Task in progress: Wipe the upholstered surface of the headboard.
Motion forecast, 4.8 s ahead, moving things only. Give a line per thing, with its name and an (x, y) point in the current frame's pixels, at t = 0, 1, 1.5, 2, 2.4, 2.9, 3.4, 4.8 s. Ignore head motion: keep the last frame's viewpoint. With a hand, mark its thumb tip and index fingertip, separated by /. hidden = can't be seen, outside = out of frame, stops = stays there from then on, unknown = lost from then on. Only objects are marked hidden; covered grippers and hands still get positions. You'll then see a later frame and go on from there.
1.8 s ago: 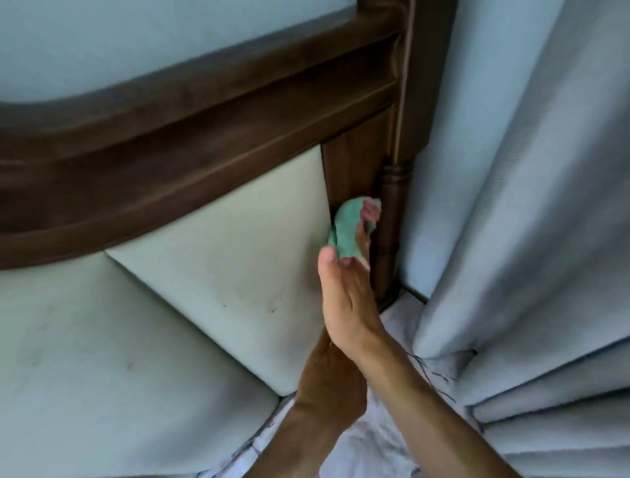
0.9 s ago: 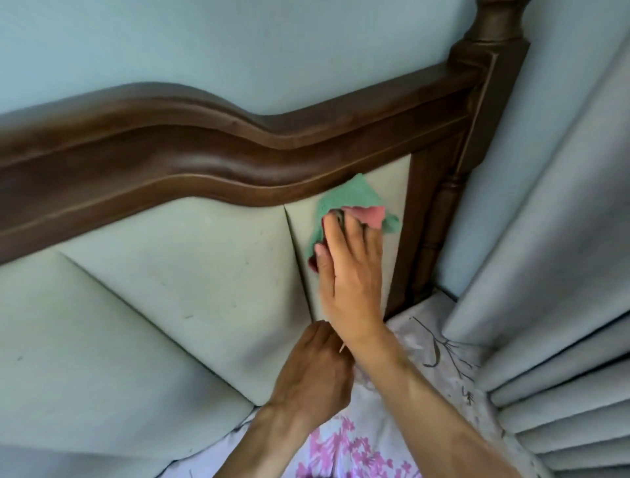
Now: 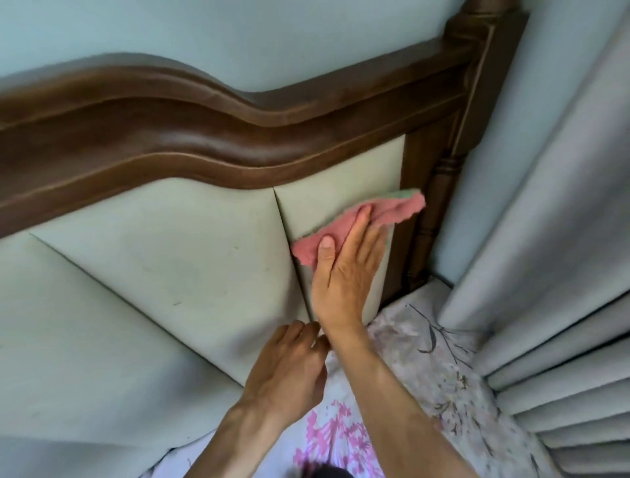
green and pink cleaning cloth: (352, 223) (372, 284) (350, 331) (356, 256) (343, 230) (367, 212) (386, 245) (195, 291)
left hand: (312, 380)/(318, 366) (323, 358)/(324, 351) (310, 379)/(316, 367) unknown
right hand: (327, 234)/(368, 211) (374, 268)/(376, 269) (369, 306)/(349, 301) (308, 261)/(352, 260) (297, 269)/(307, 231) (356, 224)/(388, 190) (382, 244)/(398, 226) (195, 320)/(165, 290)

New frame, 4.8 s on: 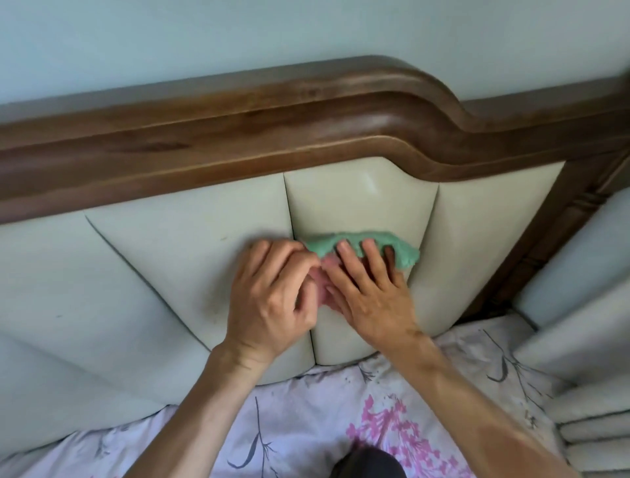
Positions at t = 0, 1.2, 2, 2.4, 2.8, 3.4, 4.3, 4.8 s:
green and pink cleaning cloth: (354, 252) (375, 250) (346, 272) (342, 304) (331, 355) (330, 307) (361, 219) (398, 291)
left hand: (295, 261)/(308, 262) (309, 308)/(319, 308) (332, 316)/(325, 290) (336, 309)/(334, 307) (328, 370)/(326, 358) (322, 313)/(318, 307) (346, 250)/(341, 212) (341, 317)/(352, 297)
right hand: (328, 279)/(327, 246) (347, 254)/(348, 251) (333, 276)/(337, 260) (351, 301)/(354, 303) (340, 363)/(351, 355) (341, 307)/(353, 303) (381, 231)/(381, 226) (410, 289)/(410, 282)

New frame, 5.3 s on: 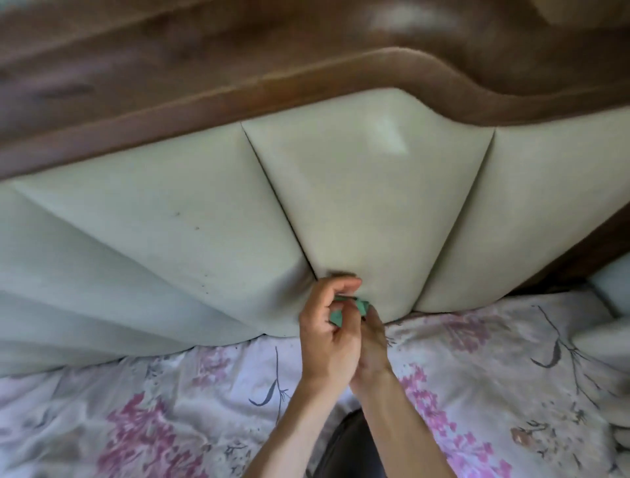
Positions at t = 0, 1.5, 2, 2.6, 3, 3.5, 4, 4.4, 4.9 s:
green and pink cleaning cloth: (348, 310) (144, 159) (162, 205) (216, 284) (193, 285) (186, 254) (139, 230) (171, 248) (194, 274)
left hand: (345, 305)/(360, 283) (7, 147)/outside (107, 288)/(63, 215) (118, 318)/(100, 255) (90, 336)/(74, 275) (100, 346)/(85, 280) (128, 264)/(90, 214) (133, 259)/(136, 236) (136, 271)/(164, 259)
right hand: (345, 308)/(342, 304) (136, 170)/(133, 169) (134, 230)/(123, 231) (203, 297)/(191, 304) (170, 290)/(172, 295) (171, 279)/(149, 284) (145, 259)/(130, 222) (204, 254)/(186, 237) (226, 277)/(200, 274)

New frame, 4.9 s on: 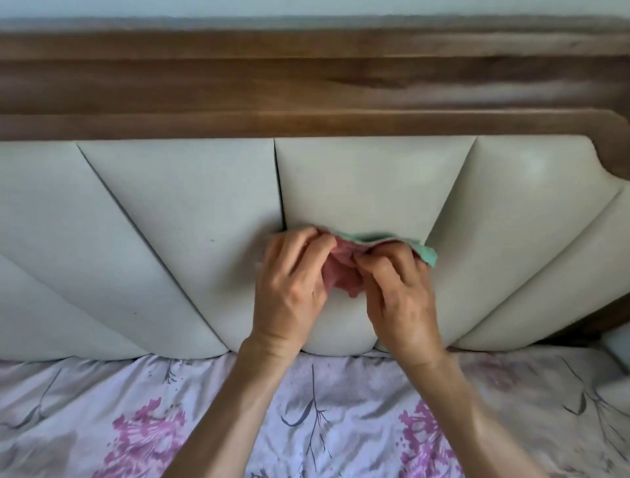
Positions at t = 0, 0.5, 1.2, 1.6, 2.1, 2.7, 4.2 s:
green and pink cleaning cloth: (352, 256) (350, 231) (331, 335) (337, 350) (334, 348) (325, 349) (350, 237)
left hand: (309, 243)/(326, 238) (300, 223)/(303, 215) (324, 336)/(334, 338) (329, 346)/(330, 349) (323, 348)/(318, 339) (309, 342)/(313, 331) (306, 238)/(305, 226)
right hand: (369, 266)/(359, 257) (374, 237)/(368, 230) (352, 345)/(354, 343) (344, 360)/(337, 352) (346, 357)/(344, 347) (344, 365)/(336, 353) (383, 244)/(383, 235)

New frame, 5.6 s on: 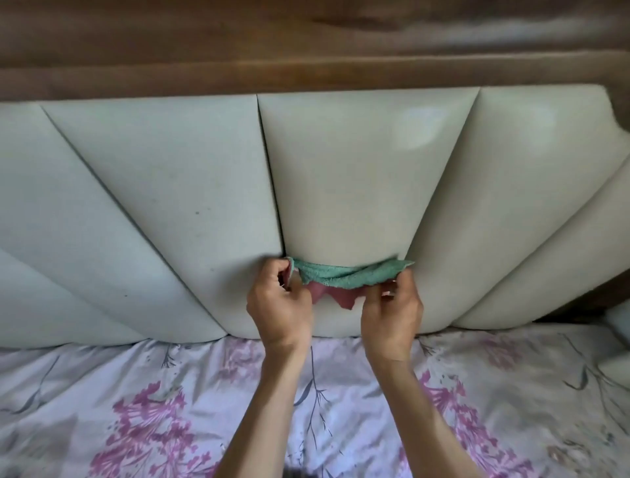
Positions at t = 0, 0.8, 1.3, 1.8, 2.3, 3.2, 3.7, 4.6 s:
green and pink cleaning cloth: (345, 279) (322, 305) (184, 190) (144, 165) (167, 170) (176, 207) (198, 245) (215, 285)
left hand: (287, 276)/(291, 267) (295, 317)/(298, 306) (98, 214)/(76, 178) (80, 179)/(57, 175) (135, 194)/(115, 152) (139, 199)/(140, 201) (159, 230)/(157, 222) (187, 284)/(182, 278)
right hand: (378, 280)/(380, 273) (340, 318)/(338, 304) (237, 203)/(223, 168) (223, 166)/(206, 143) (215, 179)/(218, 150) (219, 222)/(225, 227) (248, 246)/(242, 248) (236, 288)/(238, 287)

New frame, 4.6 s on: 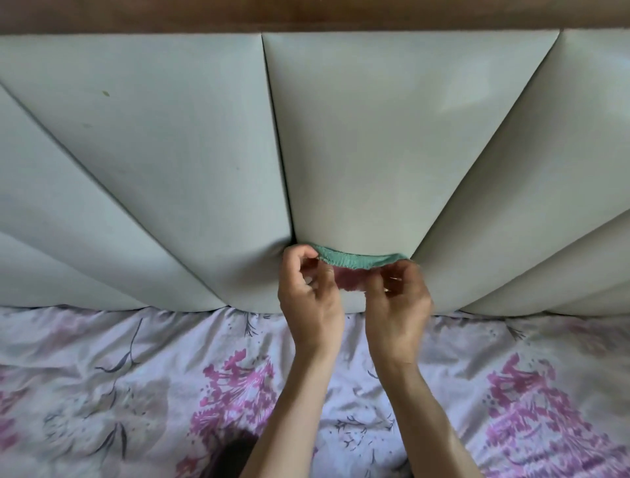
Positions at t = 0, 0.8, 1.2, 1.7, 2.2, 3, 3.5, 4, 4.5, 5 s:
green and pink cleaning cloth: (352, 265) (345, 291) (339, 311) (339, 305) (377, 128) (341, 286) (81, 71) (118, 140) (203, 235) (227, 274)
left hand: (319, 262)/(316, 255) (316, 295)/(317, 285) (330, 313)/(325, 306) (316, 314)/(316, 297) (302, 152)/(303, 122) (307, 302)/(311, 289) (117, 204)/(117, 201) (111, 265)/(113, 264) (124, 279)/(119, 277) (176, 303)/(172, 301)
right hand: (374, 269)/(378, 268) (362, 297)/(365, 295) (352, 317)/(352, 311) (355, 316)/(357, 301) (471, 122)/(472, 114) (367, 294)/(368, 282) (94, 145)/(70, 65) (127, 190)/(66, 126) (239, 262)/(210, 238) (235, 291)/(229, 285)

